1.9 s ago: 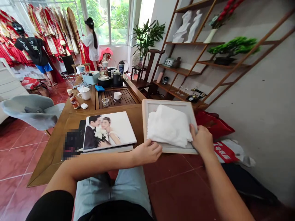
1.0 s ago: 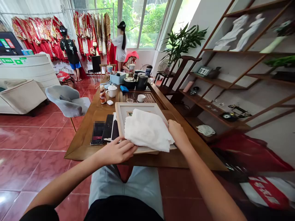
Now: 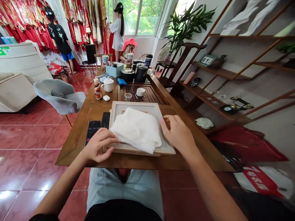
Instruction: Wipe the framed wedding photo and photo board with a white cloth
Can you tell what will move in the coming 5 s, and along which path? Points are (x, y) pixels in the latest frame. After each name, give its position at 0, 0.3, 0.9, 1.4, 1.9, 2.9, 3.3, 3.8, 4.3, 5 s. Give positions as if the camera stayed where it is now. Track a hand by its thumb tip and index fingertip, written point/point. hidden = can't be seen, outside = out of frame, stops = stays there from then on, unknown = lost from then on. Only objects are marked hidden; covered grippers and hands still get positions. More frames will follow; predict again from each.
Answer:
white cloth: (137, 129) (133, 129) (139, 120) (138, 121) (139, 128) (141, 121) (142, 121) (141, 123) (142, 125) (142, 125)
left hand: (113, 146)/(120, 142) (113, 116)/(114, 110) (115, 118)/(116, 112) (115, 120)/(116, 115) (116, 120)/(118, 113) (115, 122)/(120, 122) stops
right hand: (161, 121)/(161, 120) (134, 137)/(134, 120) (139, 134)/(129, 118) (138, 139)/(128, 120) (143, 147)/(125, 130) (144, 136)/(129, 123) (145, 136)/(130, 124) (144, 137)/(129, 125) (146, 138)/(129, 127) (146, 138)/(130, 128)

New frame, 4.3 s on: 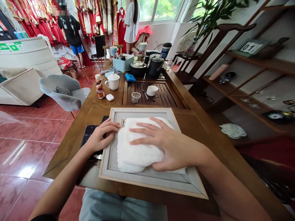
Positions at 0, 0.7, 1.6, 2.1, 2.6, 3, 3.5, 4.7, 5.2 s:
white cloth: (147, 145) (148, 145) (147, 137) (143, 124) (152, 124) (174, 133) (167, 161) (147, 135) (148, 136)
right hand: (153, 162)/(130, 143) (153, 162)/(131, 144) (148, 158)/(132, 137) (152, 133)/(136, 129) (155, 130)/(144, 128) (169, 139)/(162, 141) (170, 171)/(156, 169) (154, 145)/(137, 137) (155, 146)/(140, 143)

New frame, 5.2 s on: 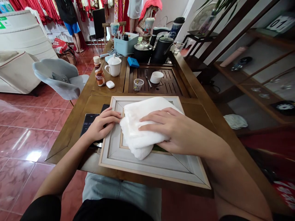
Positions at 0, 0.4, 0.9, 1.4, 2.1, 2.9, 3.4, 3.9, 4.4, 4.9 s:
white cloth: (150, 125) (151, 128) (149, 135) (149, 127) (145, 133) (148, 119) (150, 108) (151, 108) (153, 107) (154, 109)
right hand: (156, 136)/(140, 132) (161, 139)/(143, 137) (165, 142)/(144, 144) (162, 137)/(143, 138) (159, 140)/(140, 141) (158, 127)/(143, 125) (155, 117)/(139, 115) (157, 118)/(140, 115) (157, 117)/(142, 114) (162, 117)/(147, 115)

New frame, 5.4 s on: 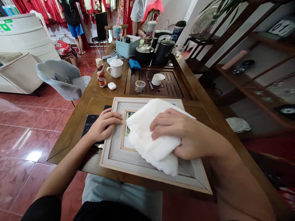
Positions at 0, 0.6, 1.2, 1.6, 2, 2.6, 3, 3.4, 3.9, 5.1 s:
white cloth: (158, 134) (154, 129) (154, 130) (154, 132) (157, 120) (174, 137) (169, 124) (167, 116) (163, 120) (171, 127)
right hand: (171, 141)/(157, 144) (159, 135)/(148, 136) (163, 139)/(148, 140) (162, 138)/(150, 141) (165, 124)/(153, 125) (180, 143)/(171, 147) (171, 131)/(161, 133) (167, 121)/(157, 120) (163, 127)/(153, 127) (174, 136)/(167, 139)

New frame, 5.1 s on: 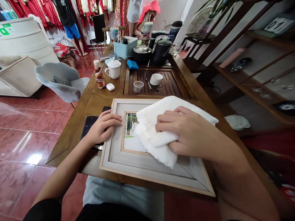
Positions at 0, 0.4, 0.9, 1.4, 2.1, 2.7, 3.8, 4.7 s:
white cloth: (170, 127) (168, 120) stops
right hand: (172, 136)/(166, 139) (164, 127)/(158, 128) (165, 129)/(157, 130) (164, 129)/(155, 130) stops

